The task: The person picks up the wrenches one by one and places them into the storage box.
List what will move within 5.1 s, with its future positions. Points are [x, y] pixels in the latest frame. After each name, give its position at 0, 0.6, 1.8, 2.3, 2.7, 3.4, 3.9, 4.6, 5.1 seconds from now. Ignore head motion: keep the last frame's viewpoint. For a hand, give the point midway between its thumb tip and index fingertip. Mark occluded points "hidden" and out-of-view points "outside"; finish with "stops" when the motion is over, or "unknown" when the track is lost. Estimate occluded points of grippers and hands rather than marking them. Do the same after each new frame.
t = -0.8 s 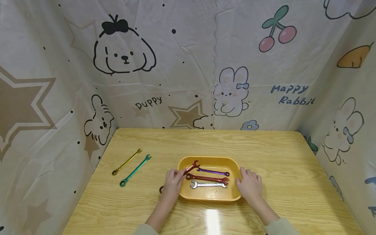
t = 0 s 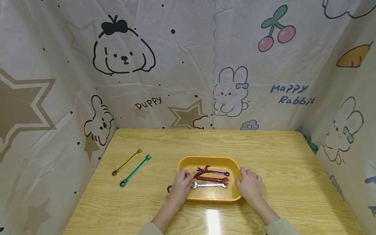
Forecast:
bright red wrench: [189, 178] [196, 181] [204, 183] [205, 185] [206, 186] stops
left hand: [196, 174] [203, 177] [210, 182] [212, 184] [212, 185] [212, 186] stops

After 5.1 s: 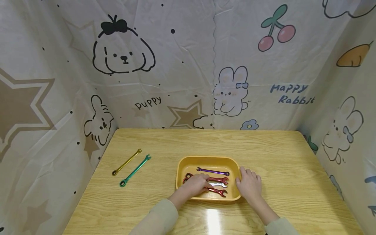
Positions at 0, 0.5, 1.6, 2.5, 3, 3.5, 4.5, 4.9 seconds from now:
left hand: [211, 188] [210, 188] [208, 179] [197, 170] [191, 168] [181, 166] [164, 162] [156, 162]

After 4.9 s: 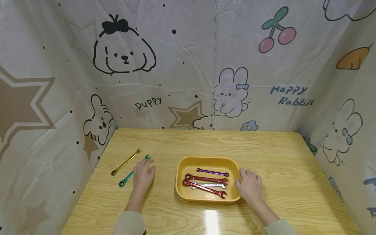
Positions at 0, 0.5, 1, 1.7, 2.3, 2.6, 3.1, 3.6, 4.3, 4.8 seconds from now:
left hand: [156, 162] [150, 163] [145, 163] [143, 162] stops

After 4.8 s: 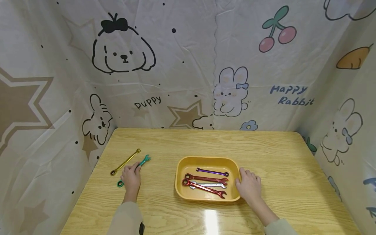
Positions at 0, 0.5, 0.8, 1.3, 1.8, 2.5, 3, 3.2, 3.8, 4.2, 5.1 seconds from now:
green wrench: [134, 171] [135, 171] [138, 171] [141, 171] [144, 168] [151, 165] [159, 163] [163, 163] [174, 164] [179, 164] [190, 165]
left hand: [141, 163] [143, 163] [144, 163] [148, 163] [151, 162] [159, 159] [167, 159] [171, 159] [181, 160] [186, 161] [197, 163]

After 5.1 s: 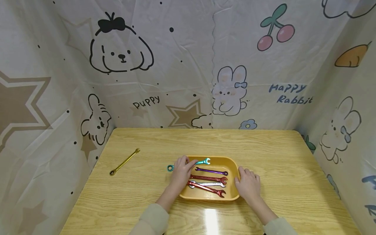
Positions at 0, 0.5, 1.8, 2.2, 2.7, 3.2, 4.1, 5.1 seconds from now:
green wrench: [189, 164] [194, 165] [200, 166] [201, 167] [201, 167] [202, 168] stops
left hand: [196, 162] [201, 162] [207, 165] stops

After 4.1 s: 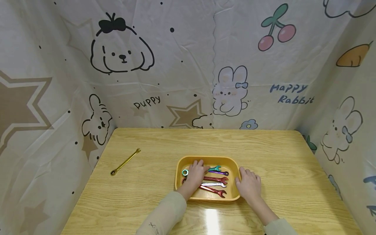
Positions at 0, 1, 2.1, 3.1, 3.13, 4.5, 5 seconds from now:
left hand: [208, 168] [208, 168] [205, 164] [186, 158] [186, 158] [153, 155] [146, 155]

